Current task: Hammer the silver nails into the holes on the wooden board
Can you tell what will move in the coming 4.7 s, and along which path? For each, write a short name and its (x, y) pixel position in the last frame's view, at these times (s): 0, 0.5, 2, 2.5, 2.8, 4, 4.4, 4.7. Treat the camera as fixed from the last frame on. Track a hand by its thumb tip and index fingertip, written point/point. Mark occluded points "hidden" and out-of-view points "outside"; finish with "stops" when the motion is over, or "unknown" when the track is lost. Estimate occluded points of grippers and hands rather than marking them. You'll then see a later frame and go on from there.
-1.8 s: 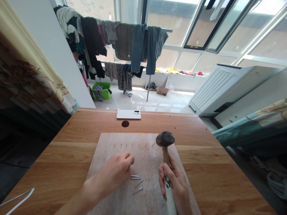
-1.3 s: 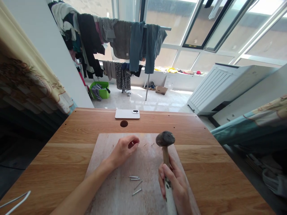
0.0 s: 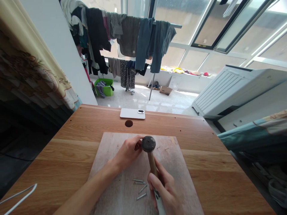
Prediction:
black rubber mallet: (152, 165) (153, 167) (160, 165) (155, 166) (147, 165) (156, 162) stops
silver nail: (143, 189) (143, 189) (134, 144) (135, 144) stops
silver nail: (139, 180) (139, 180) (139, 180) (139, 180) (139, 180) (139, 180) (127, 174) (121, 170)
left hand: (142, 147)/(147, 142) (143, 147)/(147, 142) (135, 145)/(137, 145) (136, 145)/(138, 145) (135, 147)/(140, 141) (135, 190)/(136, 188) (121, 177)/(127, 183) (119, 171)/(123, 174)
right hand: (152, 173)/(148, 156) (152, 173)/(149, 157) (159, 170)/(154, 155) (154, 172)/(149, 158) (145, 171)/(142, 154) (154, 167)/(151, 152) stops

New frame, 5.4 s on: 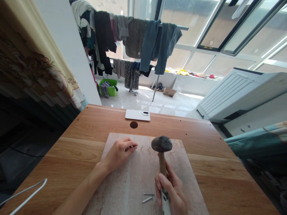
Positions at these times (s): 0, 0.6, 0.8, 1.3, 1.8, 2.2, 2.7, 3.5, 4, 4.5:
black rubber mallet: (163, 166) (148, 166) (147, 166) (145, 168) (171, 164) (168, 164) (168, 165) (165, 164) (146, 159) (142, 161)
silver nail: (149, 194) (149, 194) (149, 194) (149, 194) (149, 194) hidden hidden (126, 145) stops
left hand: (135, 147)/(138, 148) (135, 147)/(136, 150) (135, 148)/(135, 152) (135, 147)/(134, 152) (149, 190)/(149, 185) (157, 197)/(154, 195) (148, 201)/(152, 200) (128, 146)/(130, 146) (129, 146)/(131, 147) (127, 148)/(132, 143)
right hand: (161, 170)/(157, 155) (145, 172)/(142, 154) (144, 173)/(141, 156) (142, 175)/(140, 157) (168, 166)/(165, 149) (165, 168)/(163, 149) (165, 167)/(163, 148) (163, 166)/(160, 148) (144, 162)/(140, 148) (138, 168)/(138, 152)

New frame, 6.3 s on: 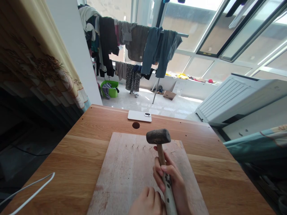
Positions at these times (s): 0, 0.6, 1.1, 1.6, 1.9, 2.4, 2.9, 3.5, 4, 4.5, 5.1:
black rubber mallet: (162, 160) (155, 159) (152, 159) (150, 160) (144, 162) (136, 164) (136, 166) (169, 177) (163, 187) stops
pale wooden board: (146, 175) (146, 175) (146, 175) (146, 175) (146, 175) (146, 175) (146, 175) (146, 175) (146, 175) (176, 178) (208, 181)
right hand: (160, 164)/(154, 150) (153, 164)/(146, 150) (151, 165)/(144, 151) (148, 167)/(142, 152) (140, 168)/(138, 151) (131, 169)/(130, 152) (131, 172)/(130, 153) (164, 173)/(159, 180) unknown

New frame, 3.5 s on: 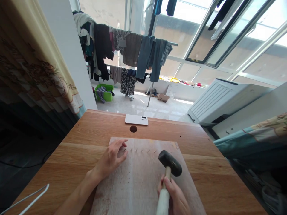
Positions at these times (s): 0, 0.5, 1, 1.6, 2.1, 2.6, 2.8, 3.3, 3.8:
black rubber mallet: (168, 177) (163, 188) (163, 188) (163, 188) (163, 188) (158, 176) (163, 175) (170, 177) (170, 177)
pale wooden board: (144, 178) (144, 178) (174, 179) (203, 179) (155, 176) (141, 169) (142, 167) stops
silver nail: (125, 150) (125, 150) (125, 150) (125, 150) (125, 150) (125, 150) (125, 150) (121, 141) hidden
silver nail: (169, 153) (169, 153) (169, 153) (169, 153) (169, 153) (169, 153) (169, 153) (166, 143) (175, 142)
left hand: (126, 151)/(128, 143) (104, 181)/(106, 168) unknown

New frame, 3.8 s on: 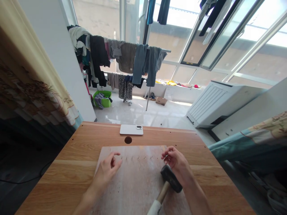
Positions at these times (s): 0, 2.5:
right hand: (166, 151)/(165, 154) (140, 156)/(137, 161)

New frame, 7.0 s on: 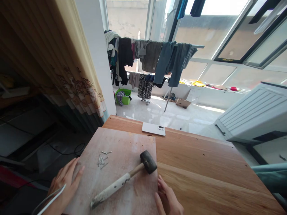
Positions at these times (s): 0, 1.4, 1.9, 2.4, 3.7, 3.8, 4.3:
black rubber mallet: (133, 173) (133, 173) hidden hidden (207, 189) (206, 191) (206, 192)
pale wooden board: (119, 168) (177, 191) stops
left hand: (83, 168)/(81, 159) (141, 178)/(142, 175) (156, 188)/(158, 192) (160, 171)/(162, 176) (184, 166)/(187, 168) stops

